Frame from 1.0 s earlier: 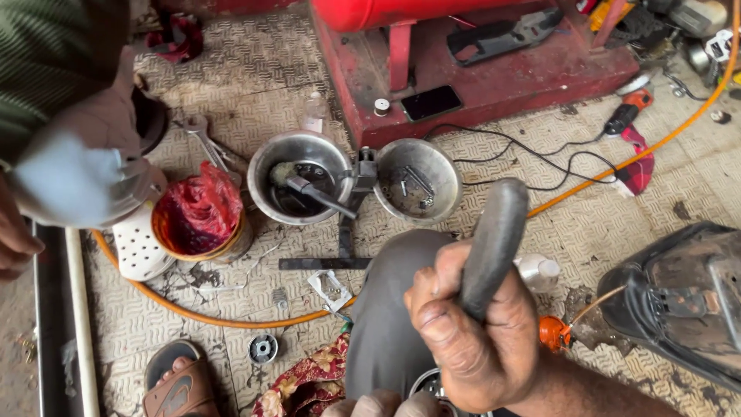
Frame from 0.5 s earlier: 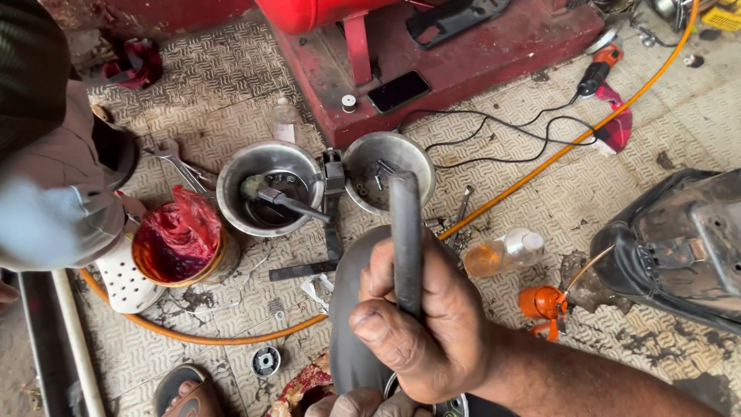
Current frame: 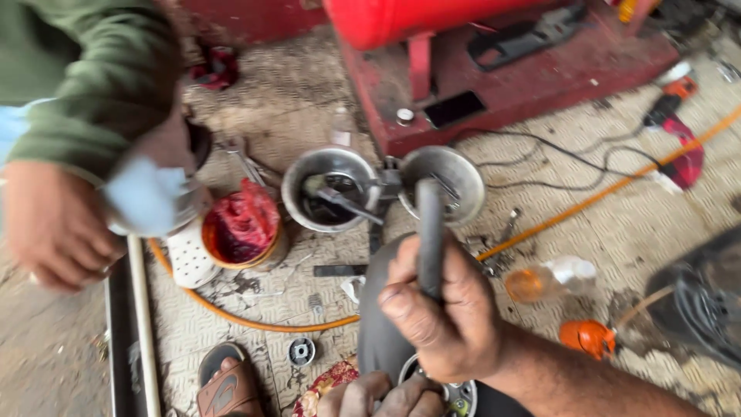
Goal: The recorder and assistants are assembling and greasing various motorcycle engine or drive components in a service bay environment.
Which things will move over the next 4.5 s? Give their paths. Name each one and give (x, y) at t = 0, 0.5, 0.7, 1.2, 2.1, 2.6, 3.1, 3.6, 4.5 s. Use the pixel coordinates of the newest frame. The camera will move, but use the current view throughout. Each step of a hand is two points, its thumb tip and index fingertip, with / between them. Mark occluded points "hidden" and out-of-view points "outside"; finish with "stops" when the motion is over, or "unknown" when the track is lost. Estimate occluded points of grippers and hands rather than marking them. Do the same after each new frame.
dark metal pry bar: (430, 249) (400, 230) (386, 236) (396, 228) (416, 242) (440, 274) (469, 267) (476, 272) (453, 264)
round metal clutch hub: (440, 390) (426, 373) (421, 375) (421, 370) (416, 366) (412, 368) (423, 364) (425, 368) (414, 367)
left hand: (432, 393)/(430, 393) (421, 384)/(419, 371) (413, 380)/(410, 373) (417, 388)/(414, 369) (436, 405)/(409, 369) (417, 389)/(407, 368) (423, 380)/(412, 368) (419, 387)/(406, 372) (421, 386)/(410, 382)
right hand: (391, 297)/(401, 289) (365, 274)/(380, 266) (361, 290)/(370, 211) (360, 298)/(380, 200) (394, 330)/(379, 286) (446, 393)/(423, 361) (475, 371)/(455, 330) (477, 385)/(456, 358) (453, 401)/(435, 321)

